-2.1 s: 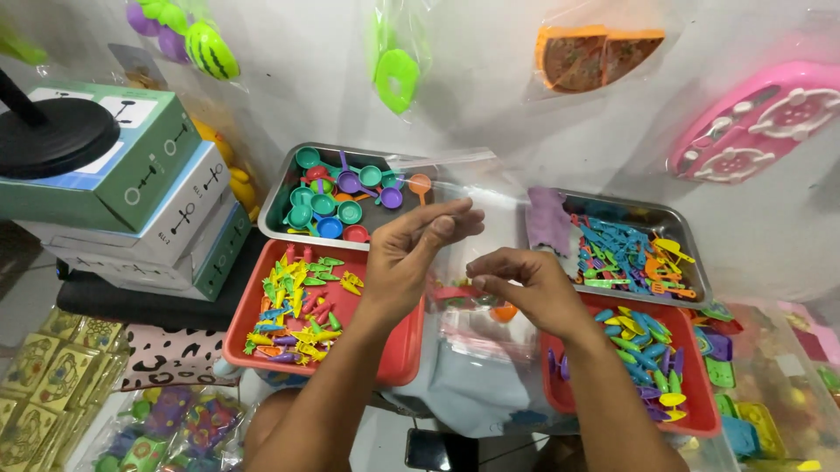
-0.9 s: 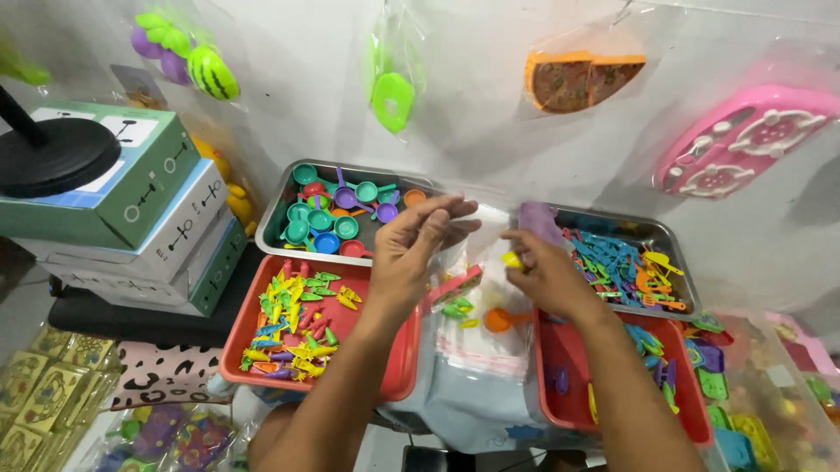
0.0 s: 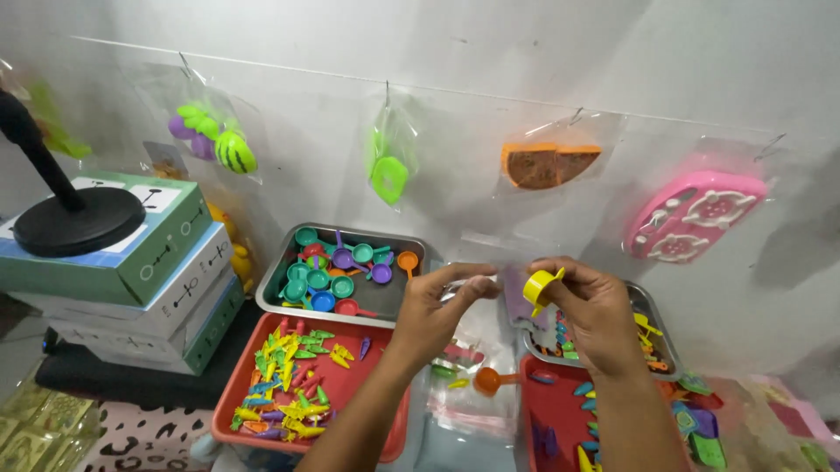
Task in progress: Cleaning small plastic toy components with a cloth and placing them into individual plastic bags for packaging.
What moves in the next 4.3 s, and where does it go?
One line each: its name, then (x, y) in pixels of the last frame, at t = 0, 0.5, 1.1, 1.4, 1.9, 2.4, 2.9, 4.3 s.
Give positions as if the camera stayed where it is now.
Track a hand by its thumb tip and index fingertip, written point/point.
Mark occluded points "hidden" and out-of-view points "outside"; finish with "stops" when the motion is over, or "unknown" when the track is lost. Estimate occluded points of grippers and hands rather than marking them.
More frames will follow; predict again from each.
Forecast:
clear plastic bag: (486, 291) (503, 294) (505, 293) (508, 299) (489, 299) (485, 292) (512, 303) (528, 301)
red toy stove with green burners: (461, 354) (470, 336) (476, 344) (474, 347) (470, 352) (476, 353) (482, 355) (493, 379)
yellow toy pot: (539, 286) (562, 267) (531, 278) (523, 287) (483, 297) (466, 286) (506, 288) (496, 314)
left hand: (487, 283)/(497, 270) (504, 294)/(504, 281) (509, 301)/(507, 287) (507, 321)/(511, 306) (496, 322)/(497, 293) (481, 302)/(480, 267) (488, 331)/(494, 322) (501, 358)/(510, 340)
right hand: (537, 282)/(532, 268) (564, 260)/(583, 255) (537, 272)/(551, 280) (529, 296)/(545, 295) (489, 307)/(499, 298) (475, 322)/(476, 305) (517, 298)/(518, 271) (530, 280)/(524, 283)

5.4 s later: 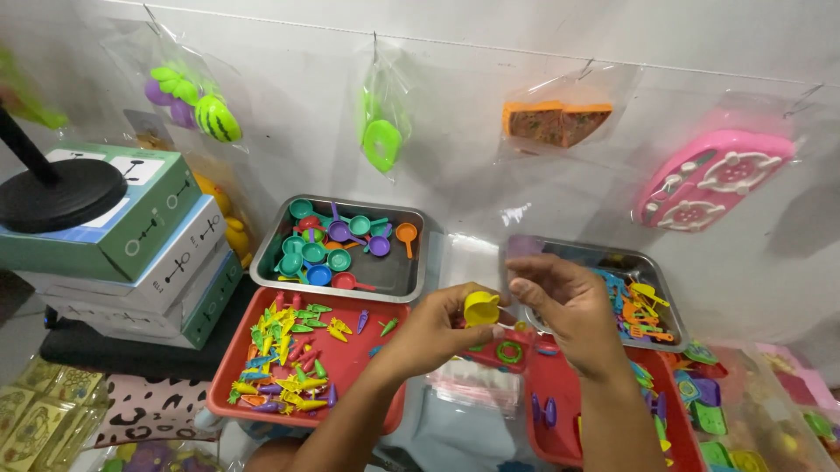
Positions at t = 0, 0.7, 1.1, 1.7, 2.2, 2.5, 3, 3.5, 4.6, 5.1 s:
clear plastic bag: (512, 269) (461, 242) (464, 242) (489, 277) (494, 272) (481, 280) (478, 272) (486, 281) (513, 280) (514, 269)
red toy stove with green burners: (499, 350) (450, 307) (452, 314) (472, 333) (470, 336) (451, 354) (462, 341) (475, 336) (506, 332) (495, 350)
yellow toy pot: (482, 309) (423, 276) (427, 284) (448, 307) (449, 308) (440, 312) (439, 314) hidden (475, 311) (479, 316)
orange toy frying pan: hidden (487, 352) (498, 300) (572, 178) (510, 231) (483, 237) (478, 235) (484, 265) (505, 268) (508, 285)
left hand: (502, 344)/(503, 311) (447, 297)/(448, 267) (451, 305)/(453, 277) (455, 331)/(470, 311) (457, 335)/(470, 312) (462, 324)/(468, 312) (459, 324)/(471, 314) (485, 294)/(497, 290) (492, 330)/(495, 301) (498, 329)/(503, 318)
right hand: (515, 286)/(512, 268) (514, 347)/(504, 346) (520, 313)/(512, 307) (635, 195)/(648, 166) (548, 217)/(549, 205) (513, 224)/(518, 211) (509, 212)/(512, 207) (514, 250)/(517, 248) (528, 278)/(531, 270) (522, 306)/(520, 274)

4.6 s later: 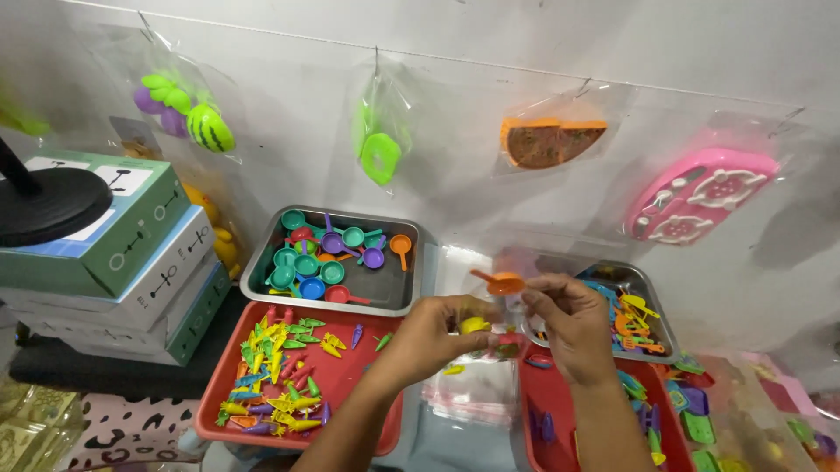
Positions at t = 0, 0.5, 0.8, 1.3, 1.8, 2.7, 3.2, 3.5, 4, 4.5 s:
clear plastic bag: (512, 295) (513, 284) (506, 286) (498, 287) (498, 286) (497, 269) (431, 224) (433, 239) (437, 237) (495, 293)
red toy stove with green burners: (505, 347) (494, 366) (481, 365) (479, 366) (476, 364) (475, 349) (442, 309) (441, 319) (437, 319) (479, 348)
yellow toy pot: (474, 326) (478, 331) (470, 329) (470, 327) (468, 325) (458, 306) (415, 279) (417, 284) (413, 283) (458, 314)
orange toy frying pan: (505, 283) (504, 300) (496, 303) (496, 309) (497, 312) (495, 319) (457, 281) (458, 290) (452, 288) (498, 327)
pair of green toy vegetables: (440, 354) (440, 354) (440, 354) (440, 354) (440, 354) (440, 354) (440, 354) (439, 350) (450, 342) (628, 297)
left hand: (492, 346)/(495, 316) (498, 344)/(502, 333) (490, 344)/(489, 327) (489, 344)/(488, 328) (488, 341)/(483, 327) (476, 312)/(475, 291) (445, 280)/(440, 260) (441, 287)/(435, 255) (428, 288)/(425, 251) (481, 323)/(485, 298)
right hand: (526, 293)/(529, 285) (520, 321)/(518, 289) (511, 318)/(506, 297) (516, 314)/(509, 296) (509, 317)/(506, 292) (502, 329)/(500, 302) (480, 337)/(482, 314) (449, 353)/(453, 344) (456, 350)/(454, 341) (644, 319)/(636, 290)

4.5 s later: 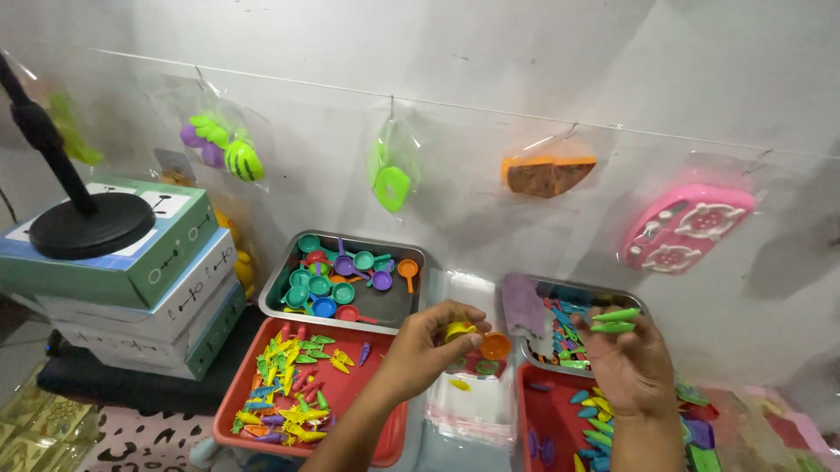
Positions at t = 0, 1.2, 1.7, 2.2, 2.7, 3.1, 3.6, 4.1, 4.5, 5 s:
clear plastic bag: (492, 315) (501, 328) (498, 332) (487, 325) (484, 330) (510, 311) (470, 266) (465, 270) (480, 309) (499, 323)
red toy stove with green burners: (476, 366) hidden hidden (456, 383) (471, 381) (481, 380) (449, 339) (444, 343) (463, 355) (484, 364)
yellow toy pot: (458, 333) (476, 362) (474, 365) (456, 362) (454, 364) (466, 348) (422, 312) (422, 315) (440, 325) (450, 337)
orange toy frying pan: (495, 346) (504, 362) (499, 367) (478, 372) (472, 373) (486, 346) (454, 316) (455, 318) (475, 333) hidden
pair of green toy vegetables: (614, 320) (546, 308) (504, 292) (500, 311) (483, 363) (505, 340) (462, 301) (460, 304) (480, 318) (499, 343)
pair of yellow toy vegetables: (459, 384) (459, 384) (459, 384) (459, 384) (459, 384) (459, 384) (459, 384) (457, 377) (549, 336) (526, 311)
left hand: (478, 342)/(483, 319) (495, 325)/(505, 316) (489, 337)/(501, 327) (478, 323)/(491, 313) (470, 316)/(483, 306) (488, 371)/(495, 341) (453, 322)/(449, 298) (448, 323)/(449, 306) (465, 336)/(468, 317) (482, 334)/(492, 320)
right hand: (629, 341)/(622, 314) (560, 325)/(565, 306) (521, 307)/(519, 287) (510, 291)/(507, 260) (494, 379)/(488, 343) (508, 355)/(505, 336) (475, 370)/(472, 353) (468, 384)/(471, 375) (563, 348)/(562, 333) (541, 322)/(535, 308)

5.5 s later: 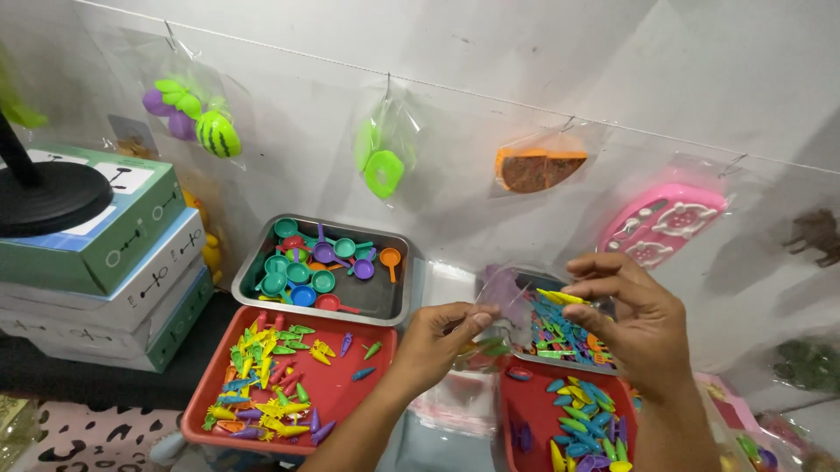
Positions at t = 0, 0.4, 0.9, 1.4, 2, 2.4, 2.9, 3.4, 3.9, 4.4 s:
clear plastic bag: (499, 315) (497, 318) (492, 321) (478, 320) (486, 317) (491, 321) (488, 300) (481, 333) (484, 340) (467, 326)
red toy stove with green burners: hidden hidden hidden (460, 370) (467, 369) (474, 366) (469, 364) (475, 348) (473, 356) (466, 355)
pair of green toy vegetables: (496, 346) (497, 349) (496, 348) (482, 349) (497, 344) (501, 341) (496, 339) (494, 337) (500, 335) (489, 310)
pair of yellow toy vegetables: (559, 298) (525, 285) (505, 307) (498, 331) (489, 358) (496, 354) (492, 353) (493, 343) (496, 346) (487, 325)
left hand: (485, 321)/(496, 315) (491, 328)/(502, 323) (484, 320)/(494, 323) (470, 302)/(481, 295) (473, 321)/(482, 312) (473, 318)/(478, 313) (470, 318)/(473, 312) (470, 325)/(469, 306) (480, 315)/(478, 314) (464, 308)/(441, 269)
right hand: (565, 317)/(570, 297) (526, 297)/(522, 291) (494, 293)/(483, 284) (477, 375)/(489, 306) (504, 339)/(494, 332) (516, 331)/(509, 323) (513, 328)/(507, 318) (509, 331)/(514, 312) (518, 330)/(518, 319) (486, 352)/(490, 317)

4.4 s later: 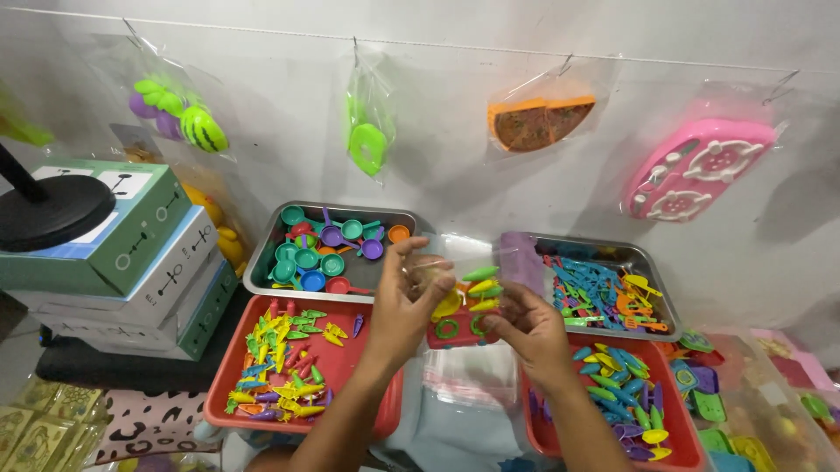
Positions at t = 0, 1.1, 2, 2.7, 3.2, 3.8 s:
clear plastic bag: (462, 299) (488, 298) (480, 296) (486, 308) (488, 306) (496, 295)
red toy stove with green burners: (462, 328) (486, 327) (487, 325) (487, 343) (486, 344) (494, 321)
yellow toy pot: (446, 302) (469, 290) (462, 296) (478, 302) (483, 299) (476, 288)
pair of green toy vegetables: (484, 281) (512, 273) (499, 273) hidden hidden (514, 266)
pair of yellow toy vegetables: (483, 296) (509, 290) (499, 289) hidden hidden (511, 283)
left hand: (449, 281)/(426, 242) (481, 316)/(472, 299) (478, 321)/(487, 295) (491, 321)/(506, 298) (491, 318)/(504, 295) (492, 318)/(493, 299)
right hand: (488, 324)/(491, 287) (500, 332)/(497, 294) (497, 330)/(513, 265) (461, 363)/(483, 275) (479, 362)/(504, 275) (525, 307)/(519, 296)

